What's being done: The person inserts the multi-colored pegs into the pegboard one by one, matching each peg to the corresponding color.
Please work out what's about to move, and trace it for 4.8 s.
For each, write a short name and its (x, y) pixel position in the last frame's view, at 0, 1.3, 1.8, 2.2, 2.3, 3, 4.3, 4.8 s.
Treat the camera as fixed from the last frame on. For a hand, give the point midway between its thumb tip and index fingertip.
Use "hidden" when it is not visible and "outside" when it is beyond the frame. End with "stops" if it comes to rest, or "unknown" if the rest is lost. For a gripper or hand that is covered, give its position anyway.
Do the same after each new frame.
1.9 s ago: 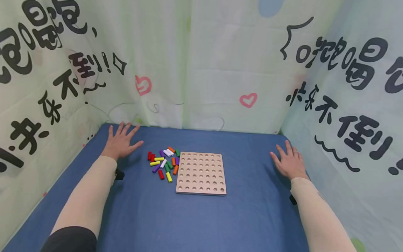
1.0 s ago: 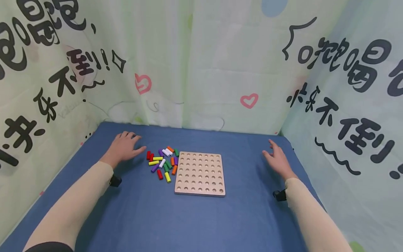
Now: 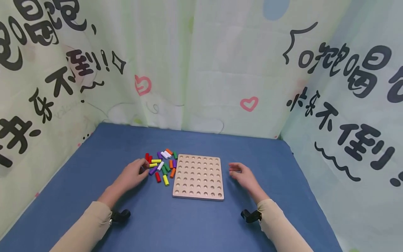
purple peg: (152, 171) (153, 168) (157, 160) (165, 157) (167, 157) hidden (181, 155) (181, 155)
left hand: (156, 169) (162, 168) (166, 159) (176, 157) (177, 157) (182, 157) (189, 152) (189, 153)
right hand: (235, 167) (226, 176) stops

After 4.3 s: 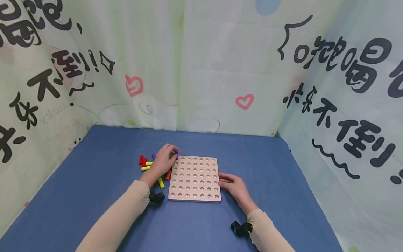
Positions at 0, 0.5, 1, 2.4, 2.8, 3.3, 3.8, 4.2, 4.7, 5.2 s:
left hand: (185, 153) (184, 154) (184, 155) (178, 162) (177, 163) (177, 164) (178, 164) (180, 162) (179, 160) (182, 158)

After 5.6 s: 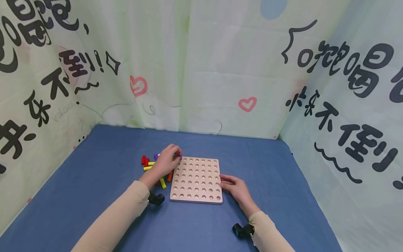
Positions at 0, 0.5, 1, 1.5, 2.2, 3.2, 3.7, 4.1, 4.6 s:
left hand: (187, 156) (191, 153) (192, 155) (192, 156) (192, 155) (188, 155) (180, 152) (174, 151) (167, 151)

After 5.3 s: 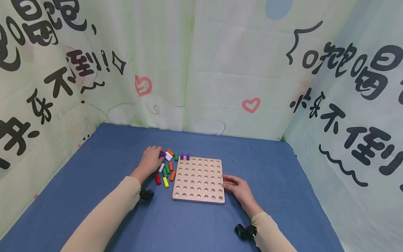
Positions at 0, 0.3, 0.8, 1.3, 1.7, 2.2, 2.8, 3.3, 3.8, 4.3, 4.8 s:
purple peg: (162, 155) (162, 152) (165, 153) (168, 152) (172, 150) (179, 149) (181, 150) (183, 150) (187, 150) (192, 154) (193, 158)
left hand: (170, 155) (171, 153) (175, 153) (178, 153) (182, 151) (187, 150) (190, 150) (192, 150) (196, 151) (200, 153) (200, 155)

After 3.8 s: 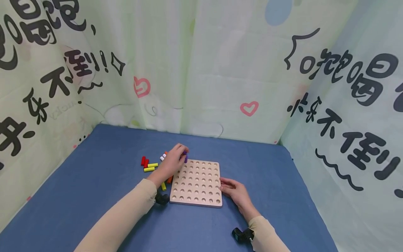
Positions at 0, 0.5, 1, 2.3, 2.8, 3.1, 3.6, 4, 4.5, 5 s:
purple peg: (185, 153) (190, 156) (191, 160) stops
left hand: (194, 153) (198, 155) (198, 158) (197, 159) (188, 156) (182, 156) (177, 157) (176, 158) (177, 158) (179, 153)

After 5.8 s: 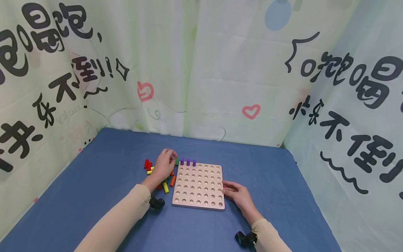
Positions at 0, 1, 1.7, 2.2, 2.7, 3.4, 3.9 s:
white peg: (173, 158) (180, 162) (182, 164) stops
left hand: (183, 158) (187, 161) (189, 163) (189, 165) (188, 165) (181, 164) (178, 162)

